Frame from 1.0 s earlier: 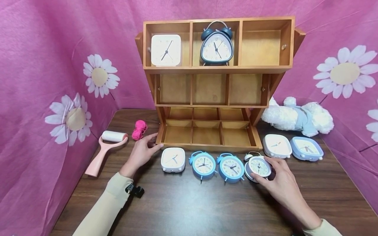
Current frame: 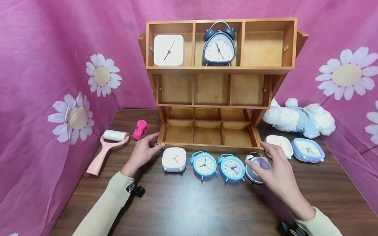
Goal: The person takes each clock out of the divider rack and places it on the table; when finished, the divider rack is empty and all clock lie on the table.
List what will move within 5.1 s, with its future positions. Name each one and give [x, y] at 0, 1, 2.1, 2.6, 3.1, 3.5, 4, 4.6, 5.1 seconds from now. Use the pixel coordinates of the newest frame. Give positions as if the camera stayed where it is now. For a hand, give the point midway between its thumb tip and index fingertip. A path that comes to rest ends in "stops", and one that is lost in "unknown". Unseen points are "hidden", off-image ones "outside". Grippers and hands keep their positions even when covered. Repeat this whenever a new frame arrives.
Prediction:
right hand: [259, 153] [243, 92] [225, 46] [220, 44] [220, 43] [219, 43] [218, 44] [220, 41] [226, 40]

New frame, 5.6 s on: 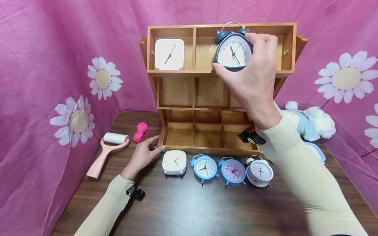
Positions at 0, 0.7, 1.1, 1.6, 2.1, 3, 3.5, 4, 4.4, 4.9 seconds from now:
dark teal triangular twin-bell alarm clock: [233, 52] [245, 76] [253, 91] [266, 112] [278, 132] [290, 168] [294, 179] stops
right hand: [234, 48] [247, 74] [255, 90] [270, 113] [282, 136] [295, 168] [301, 179] [299, 181] [300, 180] [300, 178]

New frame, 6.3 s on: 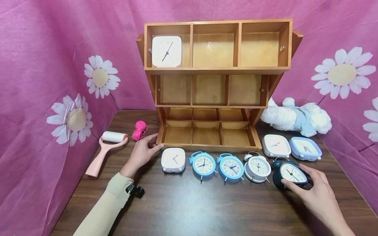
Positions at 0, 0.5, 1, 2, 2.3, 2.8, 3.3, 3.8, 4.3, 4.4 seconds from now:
right hand: [301, 173] [301, 164] [279, 146] [232, 110] [219, 99] [200, 77] [178, 56] [163, 44] stops

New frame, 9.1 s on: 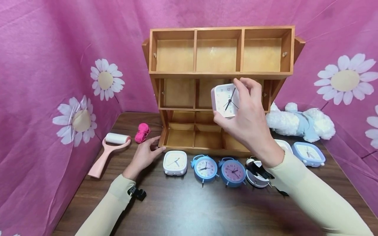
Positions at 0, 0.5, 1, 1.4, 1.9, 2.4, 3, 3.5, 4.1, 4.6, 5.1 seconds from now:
white square clock with black hands: [227, 100] [245, 113] [259, 124] [271, 131] [280, 144] [291, 158] [318, 170] [332, 178] [324, 182] [321, 183] [320, 183]
right hand: [230, 96] [248, 109] [263, 120] [276, 128] [287, 139] [298, 155] [327, 166] [341, 172] [333, 178] stops

